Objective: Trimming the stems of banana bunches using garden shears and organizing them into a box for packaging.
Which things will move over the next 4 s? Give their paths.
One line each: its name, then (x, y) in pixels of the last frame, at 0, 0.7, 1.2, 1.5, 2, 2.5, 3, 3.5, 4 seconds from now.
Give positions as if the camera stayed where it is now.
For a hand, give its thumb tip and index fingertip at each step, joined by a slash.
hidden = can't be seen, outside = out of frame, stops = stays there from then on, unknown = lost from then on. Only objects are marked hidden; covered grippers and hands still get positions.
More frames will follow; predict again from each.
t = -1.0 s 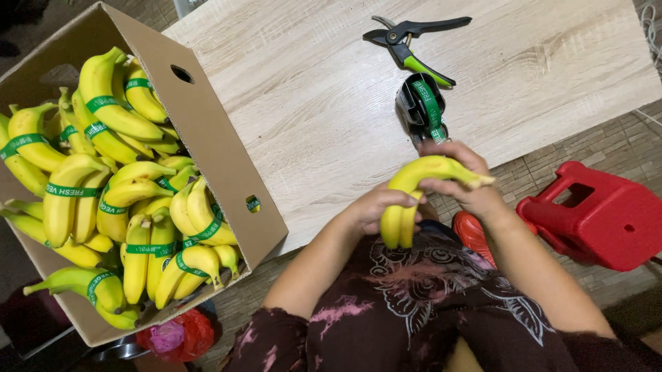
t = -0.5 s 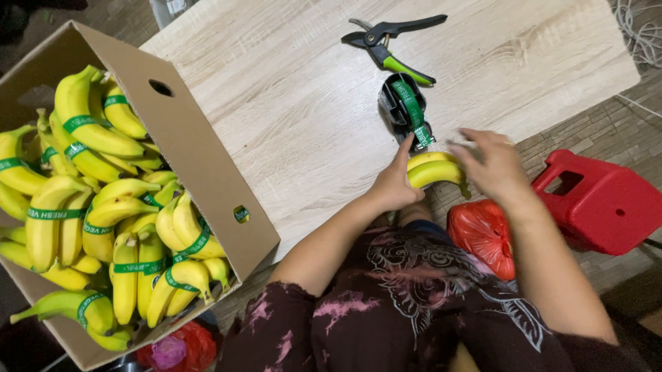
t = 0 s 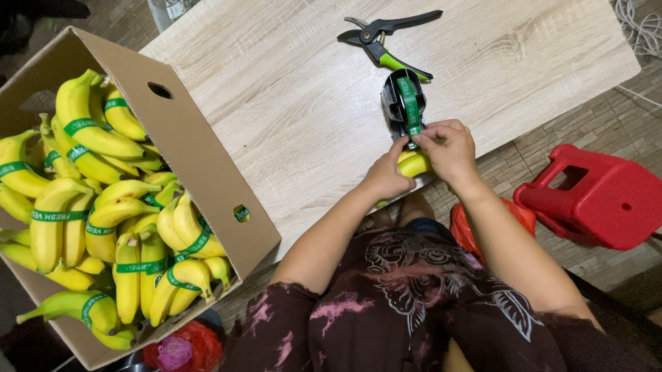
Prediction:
small bunch of yellow bananas: (413, 165) (429, 187) (428, 193) (424, 200) (424, 220) (422, 222) (421, 211) (420, 224) (338, 196)
black dispenser with green tape: (404, 103) (404, 103) (404, 103) (404, 103) (404, 103) (404, 103) (404, 103) (404, 103) (392, 117)
left hand: (415, 188)/(409, 140) (422, 206)/(419, 192) (422, 211)/(429, 196) (413, 216)/(424, 211) (417, 239)/(416, 224) (414, 240)/(411, 222) (401, 231)/(407, 197) (401, 216)/(424, 200) (345, 222)/(320, 180)
right hand: (415, 139)/(420, 135) (453, 223)/(449, 227) (432, 205)/(431, 201) (436, 166)/(439, 146) (414, 155)/(415, 145) (404, 162)/(409, 160) (407, 170)/(410, 171) (412, 203)/(405, 204) (388, 156)/(406, 131)

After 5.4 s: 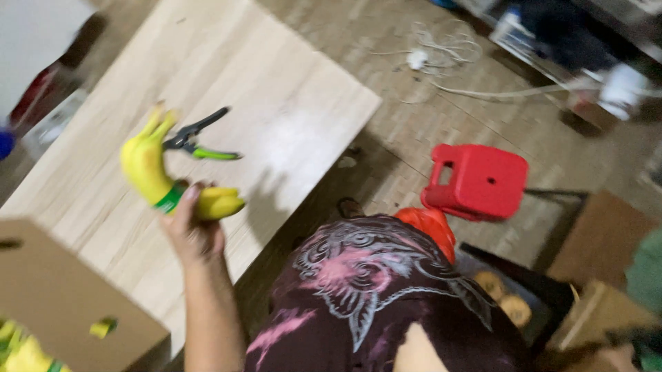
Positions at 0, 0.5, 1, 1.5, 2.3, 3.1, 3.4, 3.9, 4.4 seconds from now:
small bunch of yellow bananas: (163, 186) (168, 235) (127, 354) outside outside outside outside outside outside
black and green garden shears: (188, 139) (188, 139) (180, 130) (89, 248) (22, 358) (20, 366) outside (16, 329) (5, 316)
left hand: (192, 187)/(176, 183) (180, 233)/(175, 220) (134, 355)/(142, 329) outside outside outside outside outside outside
right hand: (601, 292)/(632, 302) (375, 122)/(385, 92) (207, 154)/(199, 109) (134, 264)/(96, 251) (73, 369)/(43, 359) (64, 370)/(18, 359) outside (65, 349)/(55, 337) (56, 345)/(45, 327)

